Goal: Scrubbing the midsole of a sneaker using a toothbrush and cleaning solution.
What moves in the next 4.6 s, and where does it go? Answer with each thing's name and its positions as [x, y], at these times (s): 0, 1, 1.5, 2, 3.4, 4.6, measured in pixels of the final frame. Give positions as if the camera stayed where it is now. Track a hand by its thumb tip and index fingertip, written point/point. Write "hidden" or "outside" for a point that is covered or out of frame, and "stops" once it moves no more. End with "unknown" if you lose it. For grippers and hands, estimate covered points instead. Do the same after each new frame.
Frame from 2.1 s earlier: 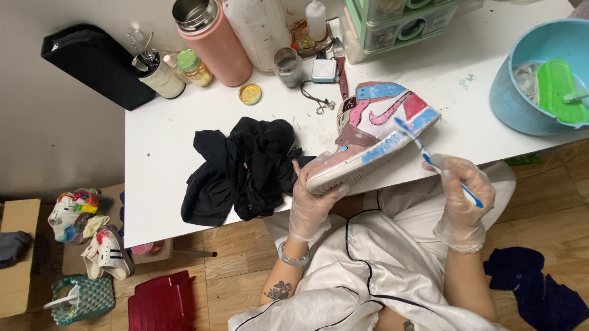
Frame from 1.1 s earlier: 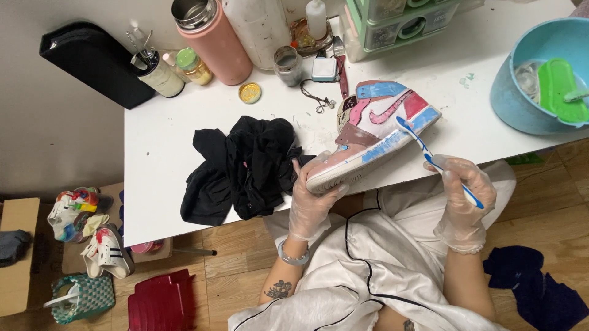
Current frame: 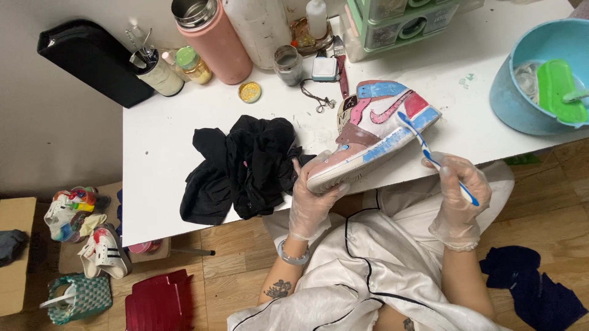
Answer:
blue and white toothbrush: [433, 160] [427, 167] [433, 162] [419, 172] [425, 168] [430, 165]
right hand: [442, 168]/[442, 168] [434, 177]/[434, 171] [440, 170]/[441, 170] [425, 178]/[424, 179] [430, 179]/[433, 174] [435, 173]/[437, 169]

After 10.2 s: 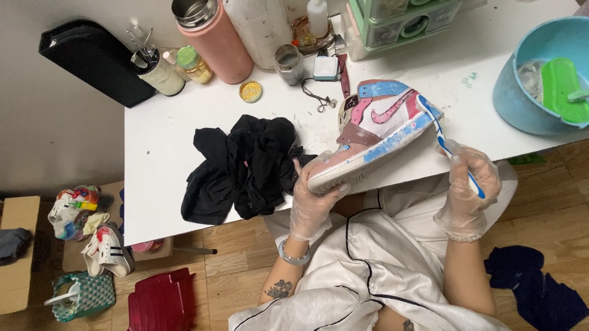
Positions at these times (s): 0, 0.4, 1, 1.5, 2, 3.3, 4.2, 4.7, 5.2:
blue and white toothbrush: [446, 148] [426, 166] [410, 178] [398, 185] [405, 180] [385, 194] [444, 155] [448, 145] [419, 173]
right hand: [452, 158]/[454, 153] [432, 173]/[427, 173] [417, 188]/[415, 190] [406, 195]/[404, 195] [417, 191]/[412, 190] [400, 211]/[394, 205] [451, 163]/[451, 164] [454, 155]/[453, 149] [428, 180]/[420, 179]

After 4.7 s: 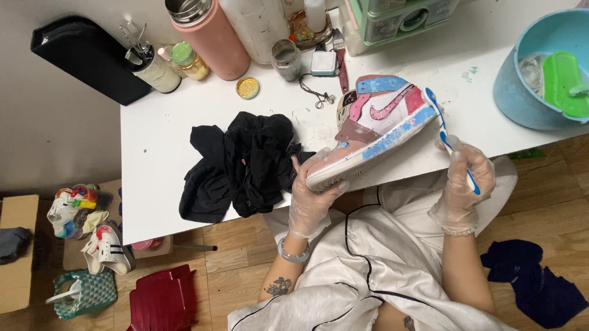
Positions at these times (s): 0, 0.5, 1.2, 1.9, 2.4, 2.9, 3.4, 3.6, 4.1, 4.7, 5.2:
blue and white toothbrush: [447, 142] [418, 170] [385, 183] [422, 141] [480, 113] [479, 115] stops
left hand: [348, 187]/[330, 163] [354, 184]/[326, 164] [353, 186]/[325, 165] [348, 188]/[330, 162] [408, 244]/[416, 233] [444, 279]/[449, 271] [444, 277]/[450, 271] [447, 280]/[452, 274] [444, 278]/[451, 275] [439, 271]/[447, 271] [447, 287]/[451, 289]
right hand: [454, 152]/[452, 145] [427, 177]/[419, 176] [397, 193]/[388, 193] [440, 159]/[438, 151] [496, 131]/[489, 124] [492, 129]/[495, 121] [491, 131]/[493, 124] stops

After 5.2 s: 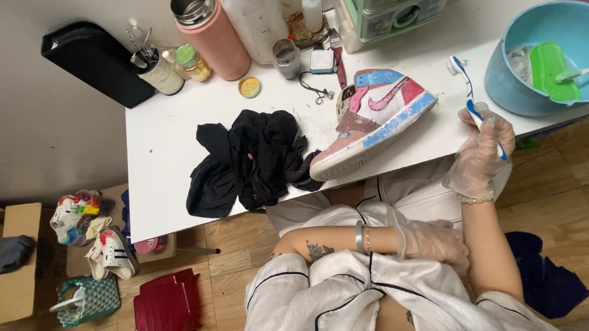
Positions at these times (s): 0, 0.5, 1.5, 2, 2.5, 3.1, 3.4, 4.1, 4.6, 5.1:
blue and white toothbrush: [473, 109] [472, 117] [421, 157] [422, 156] [415, 158] [419, 157] [419, 159] [426, 156] [415, 162] [425, 155]
left hand: [447, 274]/[451, 276] [350, 200]/[340, 179] [345, 179]/[318, 149] [347, 178]/[318, 149] stops
right hand: [486, 122]/[490, 117] [485, 126]/[486, 121] [428, 166]/[421, 165] [431, 161]/[424, 160] [420, 165]/[417, 164] [424, 161]/[420, 166] [430, 165]/[428, 168] [437, 163]/[434, 163] [426, 170]/[424, 170] [436, 163]/[433, 162]

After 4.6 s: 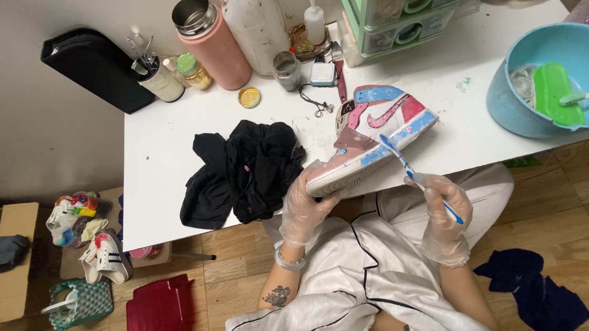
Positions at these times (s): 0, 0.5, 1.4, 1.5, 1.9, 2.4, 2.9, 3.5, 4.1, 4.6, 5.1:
blue and white toothbrush: [417, 179] [427, 173] [427, 173] [419, 179] [430, 171] [429, 172] [422, 176] [525, 201] [478, 227] [466, 233] [483, 233]
right hand: [428, 188]/[426, 187] [439, 182]/[436, 180] [438, 181]/[435, 181] [428, 186]/[425, 187] [441, 182]/[438, 180] [439, 182]/[437, 181] [432, 186]/[430, 183] [538, 311]/[539, 266] [465, 249]/[449, 301] [461, 255]/[461, 291] [459, 254]/[442, 305]

